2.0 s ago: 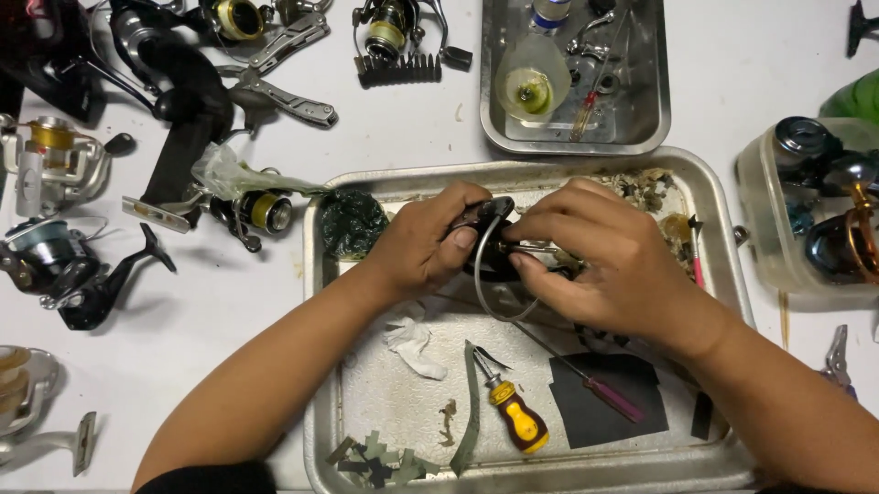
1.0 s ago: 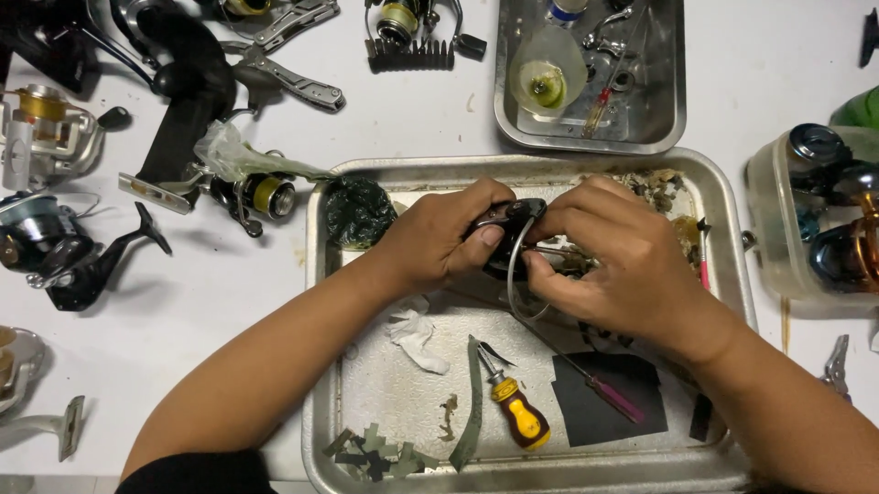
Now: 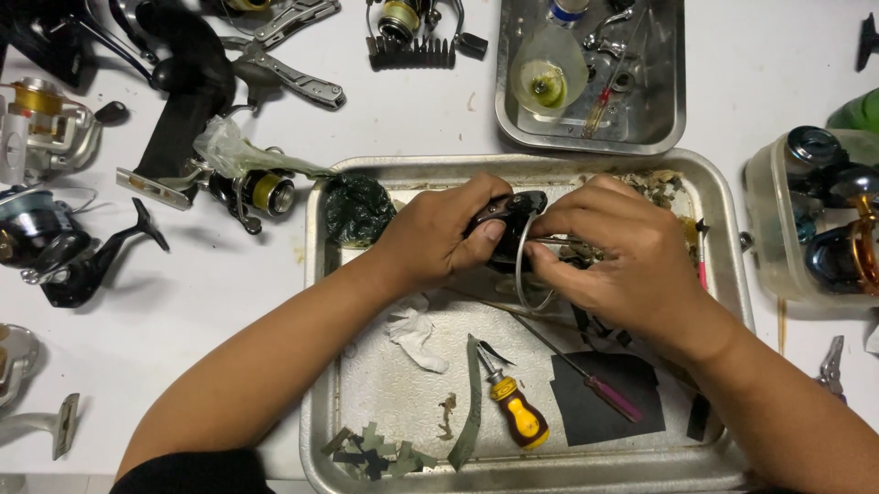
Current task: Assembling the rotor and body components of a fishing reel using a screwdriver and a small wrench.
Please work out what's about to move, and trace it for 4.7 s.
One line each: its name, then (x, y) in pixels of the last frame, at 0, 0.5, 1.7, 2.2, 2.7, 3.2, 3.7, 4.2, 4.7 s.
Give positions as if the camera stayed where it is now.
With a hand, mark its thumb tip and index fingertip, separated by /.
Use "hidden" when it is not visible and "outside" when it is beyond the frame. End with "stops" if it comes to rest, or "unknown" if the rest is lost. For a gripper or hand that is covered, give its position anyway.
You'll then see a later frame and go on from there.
black spinning reel with silver bail wire: (508, 231) (508, 228) (511, 232) (511, 230) (510, 229) (511, 230) (509, 234) (498, 229) (430, 154)
left hand: (499, 227)/(502, 207) (499, 226)/(501, 209) (502, 232)/(503, 210) (502, 227)/(501, 208) (501, 228)/(501, 209) (502, 229)/(501, 210) (501, 232)/(501, 210) (486, 216)/(495, 209) (388, 120)/(428, 114)
right hand: (528, 240)/(536, 235) (534, 243)/(537, 224) (536, 241)/(544, 238) (531, 246)/(543, 235) (533, 241)/(547, 231) (528, 245)/(543, 237) (526, 245)/(536, 240) (525, 254)/(533, 224) (822, 186)/(820, 180)

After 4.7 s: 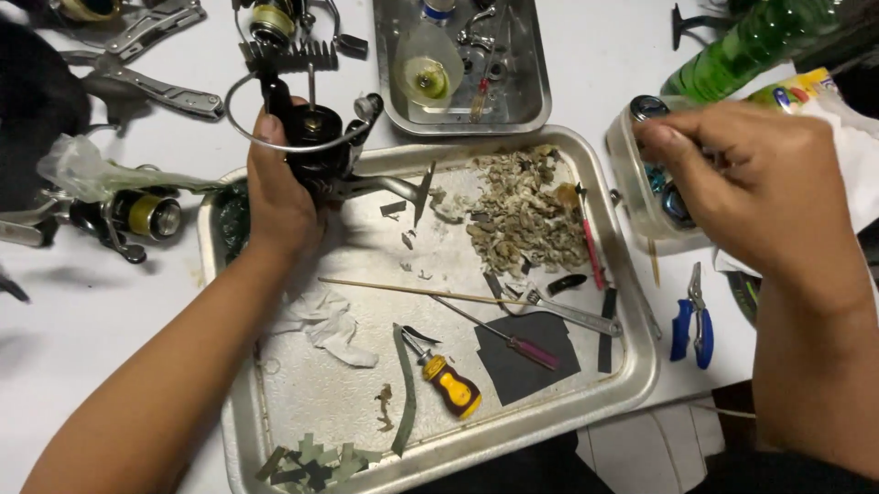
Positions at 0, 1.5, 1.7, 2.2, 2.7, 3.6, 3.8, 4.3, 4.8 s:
black spinning reel with silver bail wire: (319, 151) (351, 165) (349, 167) (349, 165) (357, 170) (375, 180) (395, 200) (402, 213) (399, 222)
silver offset ring wrench: (636, 269) (636, 269) (636, 269) (636, 269) (680, 290) (522, 192) (470, 194) (475, 241) (445, 257)
left hand: (266, 121)/(310, 112) (408, 211)/(348, 128) (392, 203)/(342, 128) (382, 195)/(341, 133) (399, 201)/(365, 120) (414, 217)/(376, 152) (416, 237)/(400, 173) (421, 248)/(415, 186) (428, 263)/(421, 202)
right hand: (645, 135)/(644, 131) (562, 230)/(545, 215) (716, 220)/(698, 206) (644, 266)/(633, 263) (666, 277)/(654, 259) (567, 202)/(552, 158) (544, 199)/(524, 163) (546, 222)/(526, 196) (506, 238)/(487, 213)

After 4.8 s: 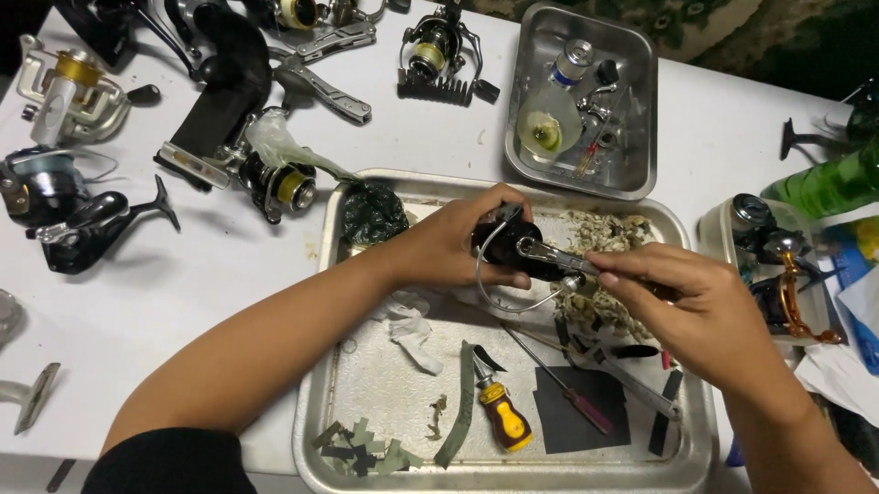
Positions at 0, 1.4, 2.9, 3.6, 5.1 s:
black spinning reel with silver bail wire: (508, 246) (511, 297) (510, 271) (495, 311) (491, 314)
silver offset ring wrench: (614, 274) (647, 251) (614, 302) (619, 299) (599, 289)
left hand: (524, 288)/(532, 234) (516, 351)/(539, 288) (505, 333)/(529, 251) (518, 275)/(488, 293) (525, 289)/(508, 306)
right hand: (604, 286)/(588, 259) (630, 287)/(603, 269) (604, 306)/(578, 283) (596, 317)/(565, 302) (582, 312)/(563, 293)

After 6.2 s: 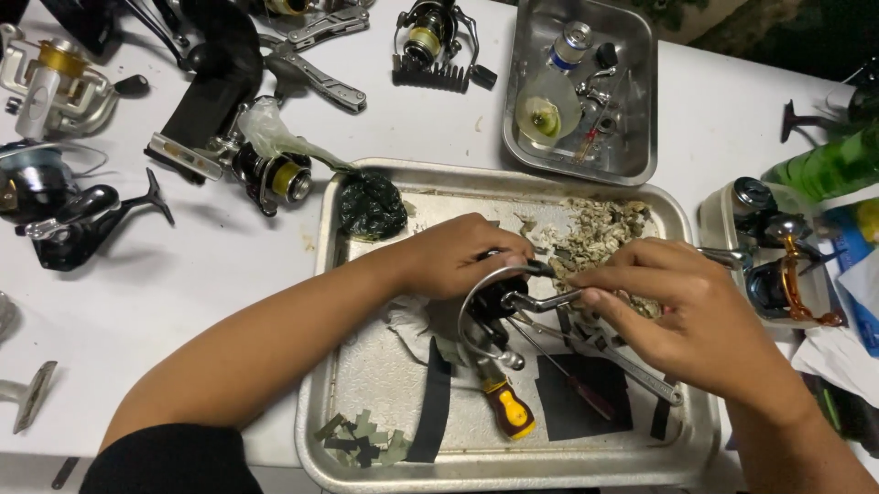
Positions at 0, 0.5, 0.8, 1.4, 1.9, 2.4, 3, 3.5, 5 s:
black spinning reel with silver bail wire: (496, 294) (517, 255) (514, 262) (496, 305) (518, 254) (516, 257) (513, 258) (497, 295) (497, 299)
silver offset ring wrench: (624, 279) (615, 293) (611, 299) (639, 272) (616, 289) (616, 292) (613, 293) (624, 276) (623, 272)
left hand: (523, 259)/(520, 280) (507, 232)/(530, 222) (507, 236)/(529, 231) (530, 273)/(519, 300) (512, 228)/(531, 227) (508, 232)/(531, 222) (508, 234)/(528, 228) (527, 265)/(507, 278) (531, 274)/(520, 291)

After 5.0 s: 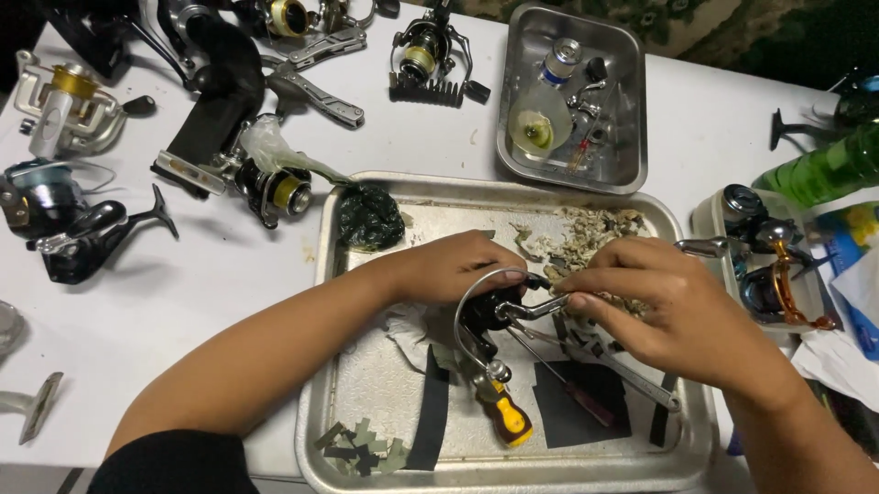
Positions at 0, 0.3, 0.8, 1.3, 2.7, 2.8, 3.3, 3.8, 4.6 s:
black spinning reel with silver bail wire: (492, 306) (507, 276) (515, 264) (513, 264) (510, 259) (510, 258) (508, 257) (505, 265) (493, 303)
silver offset ring wrench: (613, 277) (612, 291) (608, 299) (602, 305) (603, 290) (603, 291) (601, 295) (604, 288) (613, 261)
left hand: (524, 281)/(515, 298) (516, 237)/(530, 251) (510, 239)/(532, 233) (507, 248)/(527, 236) (497, 230)/(523, 228) (498, 232)/(524, 224) (492, 236)/(520, 228) (502, 235)/(526, 228) (524, 275)/(508, 295)
right hand: (576, 304)/(562, 292) (596, 297)/(581, 284) (589, 298)/(574, 292) (581, 308)/(566, 299) (584, 293)/(573, 283) (585, 295)/(574, 285) (579, 297)/(567, 286) (586, 291)/(573, 278) (567, 295)/(553, 280)

